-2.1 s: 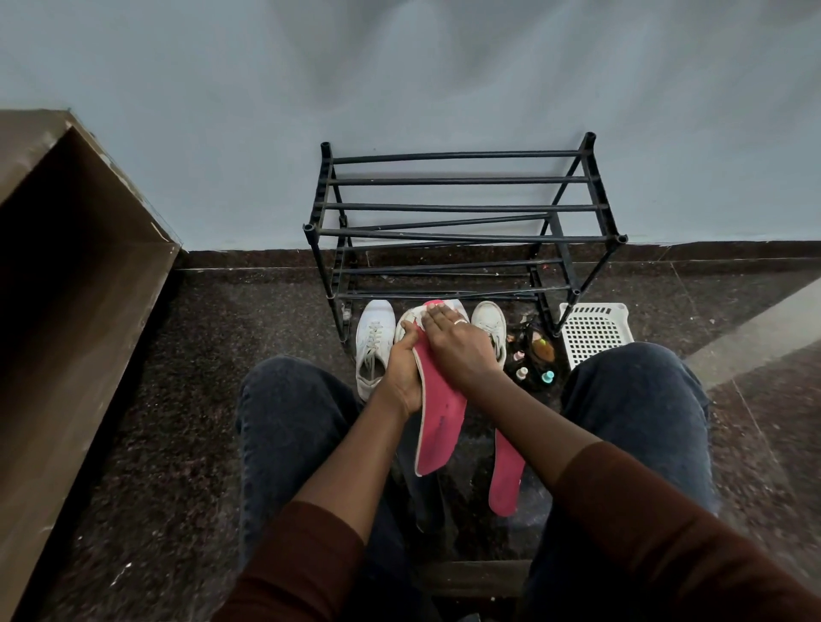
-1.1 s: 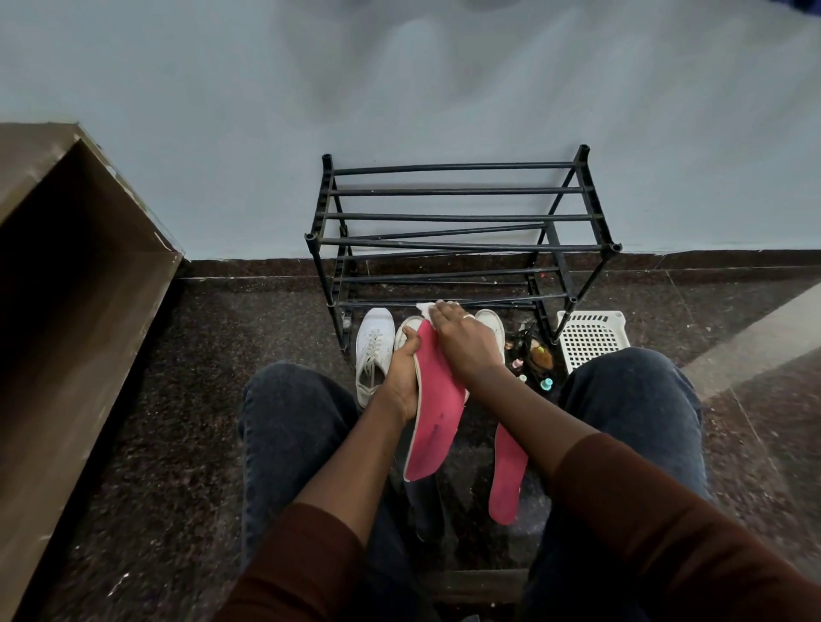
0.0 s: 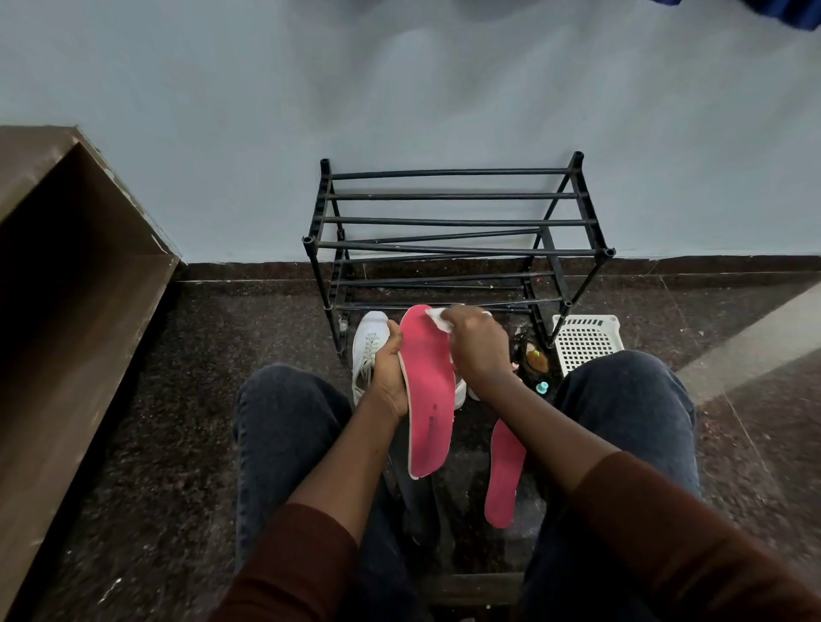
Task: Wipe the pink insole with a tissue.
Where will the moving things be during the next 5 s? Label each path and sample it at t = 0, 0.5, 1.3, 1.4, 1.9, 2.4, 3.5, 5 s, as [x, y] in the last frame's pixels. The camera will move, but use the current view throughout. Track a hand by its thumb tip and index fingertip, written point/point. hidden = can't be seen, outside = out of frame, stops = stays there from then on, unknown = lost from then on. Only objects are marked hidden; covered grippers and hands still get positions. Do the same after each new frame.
pink insole: [430, 389] [431, 400] [429, 394] [429, 393] [425, 395] [420, 392] [412, 370] [419, 366]
crumpled white tissue: [439, 318] [423, 378] [433, 367] [441, 330] [411, 369] [411, 342] [429, 368] [427, 326]
left hand: [396, 321]/[449, 334] [399, 323]/[457, 349] [392, 324]/[446, 341] [395, 322]/[450, 340] [388, 326]/[448, 337] [393, 321]/[452, 332] [400, 310]/[443, 329] [400, 325]/[447, 328]
right hand: [457, 325]/[447, 322] [445, 377]/[422, 377] [439, 346]/[434, 354] [463, 324]/[445, 324] [420, 365]/[409, 360] [417, 352]/[415, 328] [441, 385]/[424, 368] [442, 346]/[439, 337]

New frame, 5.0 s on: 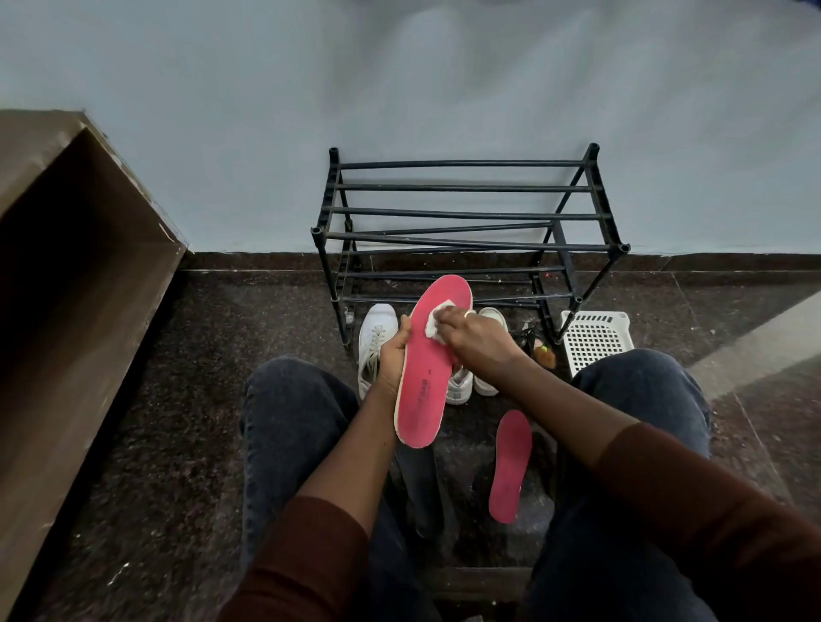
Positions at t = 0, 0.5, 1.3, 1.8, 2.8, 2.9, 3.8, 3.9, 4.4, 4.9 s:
pink insole: [428, 360] [432, 366] [433, 371] [432, 366] [436, 351] [440, 353] [439, 356] [442, 358] [437, 361] [411, 338]
crumpled white tissue: [437, 321] [453, 330] [441, 356] [415, 397] [422, 398] [428, 381] [423, 400] [429, 395] [438, 317] [446, 425]
left hand: [410, 319]/[457, 322] [410, 322]/[458, 331] [411, 326]/[457, 335] [408, 323]/[451, 341] [408, 325]/[457, 340] [415, 327]/[463, 345] [418, 332]/[454, 345] [416, 332]/[459, 351] [411, 336]/[451, 344] [383, 327]/[430, 330]
right hand: [452, 341]/[449, 332] [470, 332]/[462, 331] [455, 358]/[448, 357] [423, 404]/[410, 398] [438, 412]/[426, 411] [445, 396]/[437, 394] [446, 415]/[425, 410] [444, 409]/[431, 406] [448, 324]/[439, 319] [467, 435]/[452, 439]

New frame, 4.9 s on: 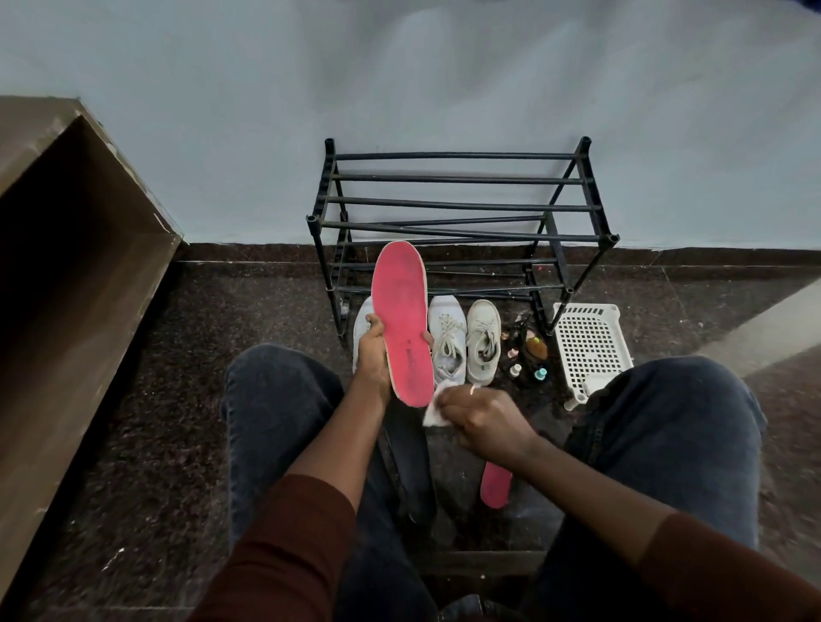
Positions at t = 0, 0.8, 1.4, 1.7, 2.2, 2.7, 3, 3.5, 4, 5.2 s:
pink insole: [404, 323] [415, 324] [440, 363] [458, 418] [456, 446] stops
pink insole: [498, 472] [498, 472] [498, 472] [498, 472] [498, 472] [498, 472] [501, 454] [492, 449] [455, 336] [446, 244]
crumpled white tissue: [437, 405] [424, 364] [491, 376] [467, 428] [458, 459] [475, 464] [496, 474] [501, 463] [500, 344] [445, 263]
left hand: [377, 312]/[423, 315] [387, 315]/[430, 326] [416, 336]/[440, 351] [448, 403]/[452, 402] [445, 447]/[449, 439] [443, 452]/[435, 440] [485, 463]/[487, 453] [497, 442]/[496, 449] [458, 339]/[481, 336] [427, 234]/[472, 249]
right hand: [457, 415]/[444, 419] [444, 373]/[428, 364] [497, 387]/[495, 369] [475, 441]/[470, 429] [459, 469]/[456, 457] [487, 462]/[485, 461] [499, 473]/[497, 477] [511, 473]/[499, 467] [506, 354]/[497, 335] [464, 265]/[449, 271]

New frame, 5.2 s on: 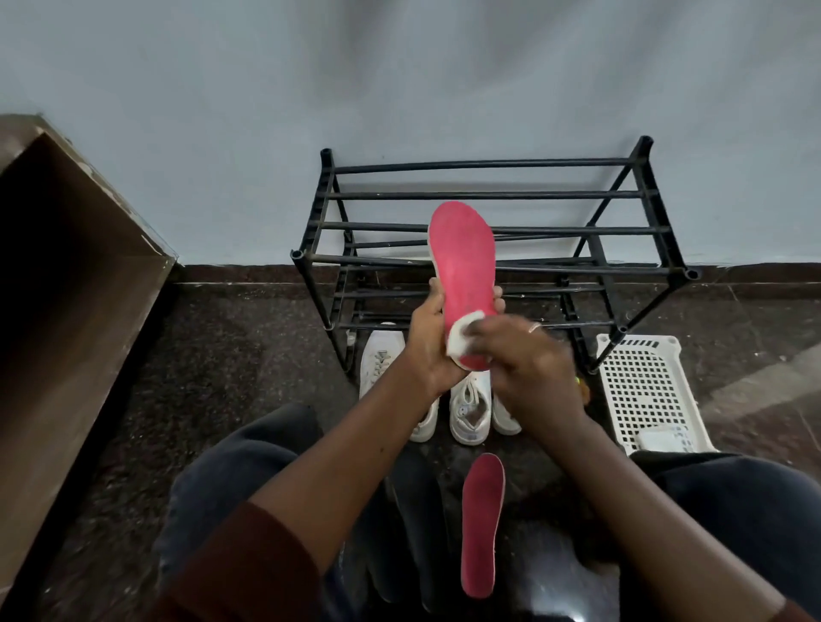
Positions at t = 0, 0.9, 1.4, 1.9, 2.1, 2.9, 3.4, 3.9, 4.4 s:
pink insole: [466, 285] [442, 267] [461, 306] [469, 282] [484, 285] [484, 249] [486, 250] [484, 238] [500, 252]
crumpled white tissue: [463, 335] [442, 343] [453, 334] [447, 346] [461, 338] [449, 326] [458, 301] [472, 283] [482, 307]
left hand: [439, 279]/[501, 300] [412, 271]/[478, 288] [428, 305]/[485, 322] [430, 282]/[494, 314] [444, 285]/[504, 315] [448, 250]/[521, 284] [442, 255]/[504, 280] [437, 250]/[511, 274] [454, 257]/[522, 281]
right hand: [491, 339]/[469, 344] [464, 361]/[438, 332] [456, 329]/[467, 290] [452, 345]/[454, 310] [461, 333]/[470, 300] [445, 345]/[444, 342] [464, 292]/[467, 260] [473, 274]/[496, 236] [483, 299]/[504, 256]

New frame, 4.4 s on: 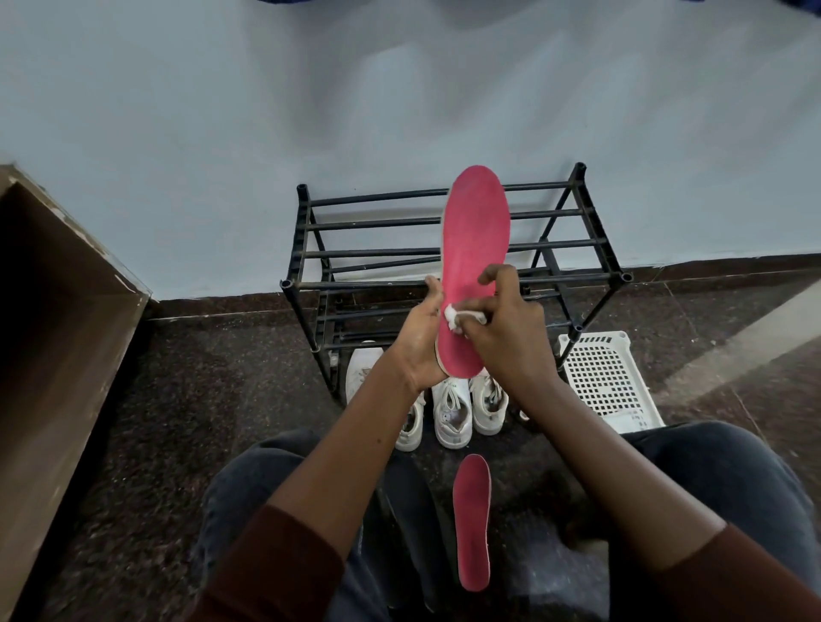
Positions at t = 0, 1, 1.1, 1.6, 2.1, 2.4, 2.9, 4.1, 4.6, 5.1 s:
pink insole: [470, 271] [440, 263] [447, 264] [462, 285] [455, 335] [449, 336] [441, 339] [425, 334] [427, 339] [421, 341]
crumpled white tissue: [460, 318] [448, 352] [455, 332] [450, 339] [441, 400] [434, 343] [433, 374] [413, 423] [450, 372] [421, 383]
left hand: [432, 278]/[490, 294] [405, 274]/[475, 288] [414, 276]/[480, 295] [432, 292]/[487, 307] [429, 327]/[480, 347] [426, 334]/[474, 341] [406, 341]/[461, 353] [394, 329]/[455, 357] [394, 344]/[452, 351] [390, 348]/[453, 355]
right hand: [461, 311]/[474, 275] [454, 352]/[452, 324] [459, 326]/[457, 302] [454, 331]/[461, 299] [446, 393]/[446, 359] [443, 338]/[446, 307] [438, 367]/[439, 338] [420, 421]/[422, 394] [456, 363]/[442, 357] [431, 389]/[416, 370]

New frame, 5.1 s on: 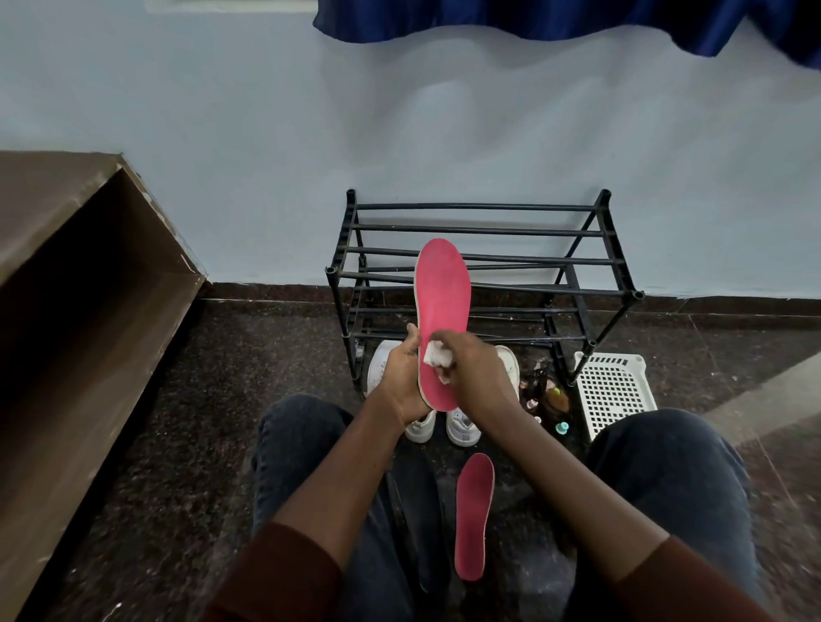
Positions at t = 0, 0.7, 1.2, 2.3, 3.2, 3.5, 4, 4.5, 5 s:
pink insole: [441, 323] [443, 326] [438, 320] [467, 354] [460, 340] [446, 337] [452, 350] [438, 353] [442, 358]
crumpled white tissue: [437, 357] [446, 399] [459, 388] [448, 357] [439, 348] [430, 389] [439, 353] [419, 398] [423, 362]
left hand: [414, 327]/[468, 338] [415, 327]/[471, 344] [406, 324]/[468, 337] [449, 348]/[487, 357] [449, 343]/[481, 343] [424, 336]/[473, 352] [446, 340]/[478, 350] [429, 354]/[444, 370] [436, 362]/[447, 362]
right hand: [445, 362]/[434, 346] [464, 404]/[442, 391] [467, 391]/[458, 375] [454, 367]/[447, 359] [448, 355]/[440, 351] [434, 401]/[422, 390] [450, 345]/[439, 332] [434, 403]/[417, 393] [444, 362]/[425, 356]

